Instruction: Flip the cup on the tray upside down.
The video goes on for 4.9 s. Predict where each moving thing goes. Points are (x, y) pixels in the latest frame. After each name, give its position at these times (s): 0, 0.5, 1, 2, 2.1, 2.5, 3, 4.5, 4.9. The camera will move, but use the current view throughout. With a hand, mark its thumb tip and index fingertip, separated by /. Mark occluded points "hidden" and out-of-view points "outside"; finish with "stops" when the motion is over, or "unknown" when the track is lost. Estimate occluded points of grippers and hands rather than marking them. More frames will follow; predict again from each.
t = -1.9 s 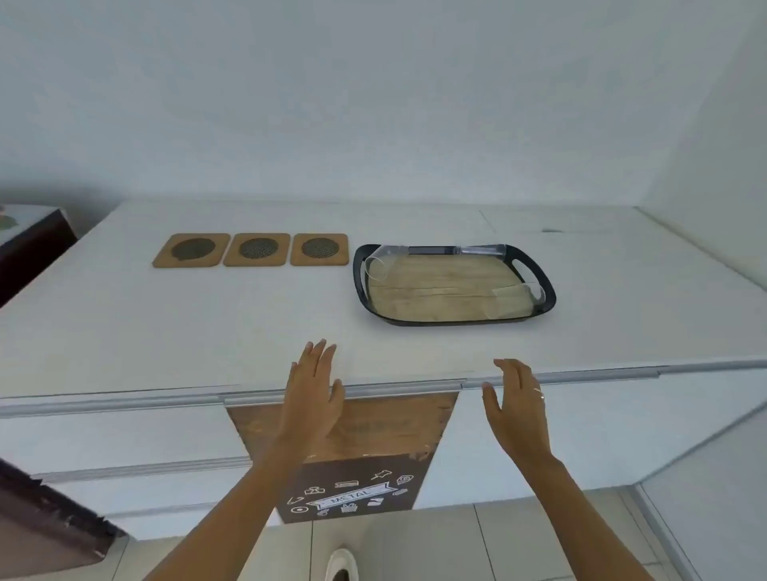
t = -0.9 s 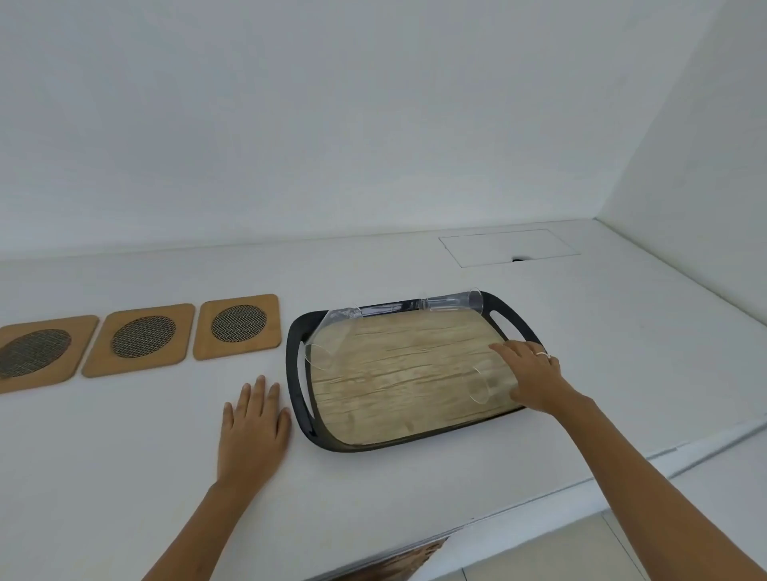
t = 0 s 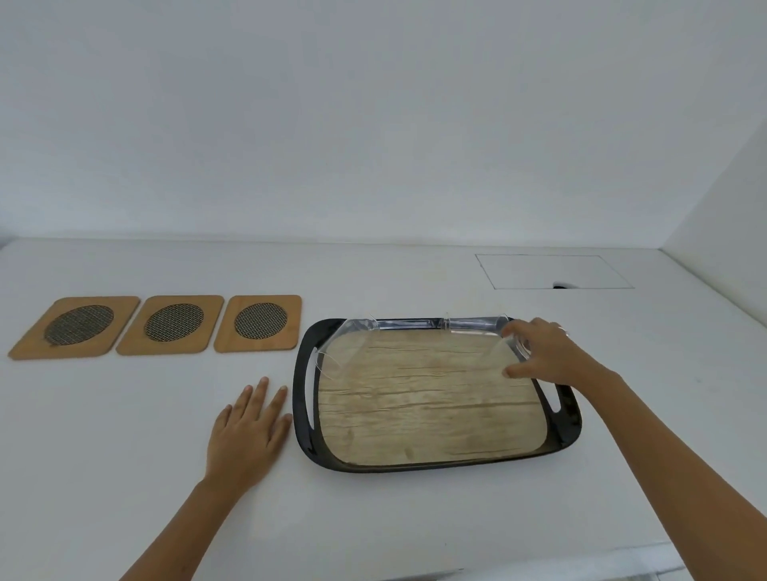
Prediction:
clear glass cup: (475, 326) (475, 326) (475, 326) (442, 303) (444, 307) (445, 340) stops
left hand: (284, 413)/(280, 383) (286, 414)/(279, 384) (276, 409)/(266, 379) (271, 408)/(262, 380) (271, 408)/(262, 380) (271, 409)/(262, 382) (266, 402)/(257, 380) (370, 361)/(351, 329) (371, 377)/(353, 344)
right hand: (503, 375)/(500, 336) (505, 374)/(504, 330) (458, 323)/(465, 284) (427, 310)/(435, 288) (427, 316)/(438, 294) (426, 350)/(440, 331) (426, 355)/(440, 330) (423, 434)/(418, 427) (423, 433)/(418, 428)

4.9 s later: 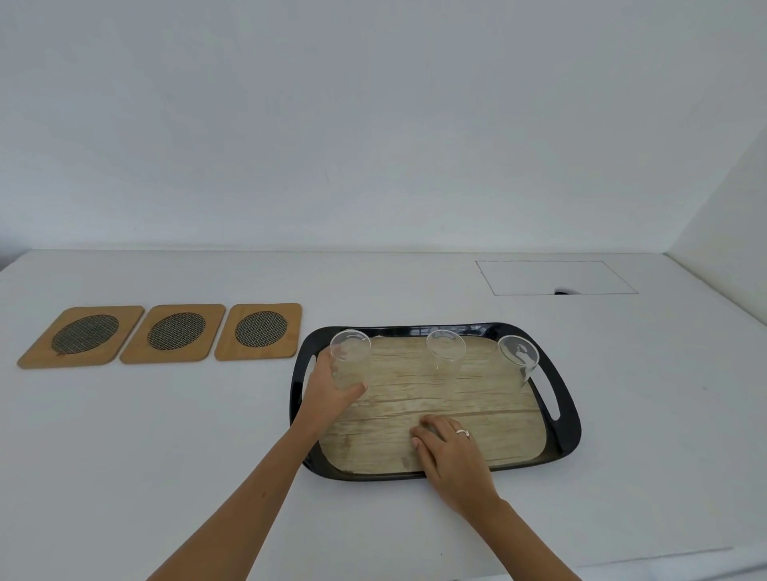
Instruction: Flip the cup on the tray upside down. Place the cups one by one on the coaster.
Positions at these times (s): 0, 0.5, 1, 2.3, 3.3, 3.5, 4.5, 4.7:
clear glass cup: (514, 361) (514, 361) (513, 357) (287, 268) (250, 303) stops
clear glass cup: (350, 358) (351, 352) (351, 352) (351, 352) (351, 352) (351, 352) (275, 323) (210, 333)
left hand: (367, 385)/(349, 351) (336, 376)/(311, 328) (269, 402)/(256, 380) (151, 396)/(166, 375) (147, 401)/(164, 380) (146, 401)/(162, 377) (219, 373)/(211, 327) (234, 364)/(218, 320)
right hand: (419, 441)/(414, 436) (440, 411)/(434, 404) (498, 351)/(507, 338) (261, 256)/(287, 232) (214, 288)/(253, 259) (240, 291)/(271, 270) (250, 310)/(280, 281) (176, 322)/(210, 293)

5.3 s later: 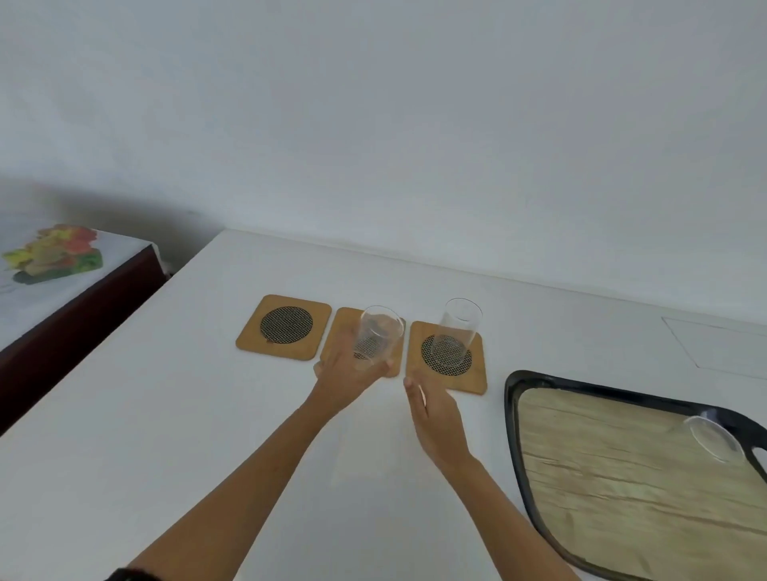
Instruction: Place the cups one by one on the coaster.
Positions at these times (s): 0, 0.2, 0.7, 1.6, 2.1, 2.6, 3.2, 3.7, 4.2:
clear glass cup: (707, 440) (707, 440) (707, 440) (707, 440) (707, 440) (703, 431) (469, 370) (338, 343) (278, 297)
clear glass cup: (376, 335) (367, 320) stops
left hand: (394, 357)/(369, 321) (386, 337)/(366, 312) (384, 330)/(360, 301) (372, 410)/(373, 385) (374, 415)/(372, 390) (375, 416)/(373, 391) (447, 402)/(423, 332) (361, 370)/(342, 329) (302, 319)/(280, 293)
right hand: (408, 383)/(402, 385) (396, 420)/(401, 405) (396, 422)/(402, 403) (439, 401)/(431, 392) (661, 397)/(673, 384) (671, 418)/(691, 403) (455, 347)/(473, 315) (342, 327)/(350, 303) (331, 411)/(332, 402)

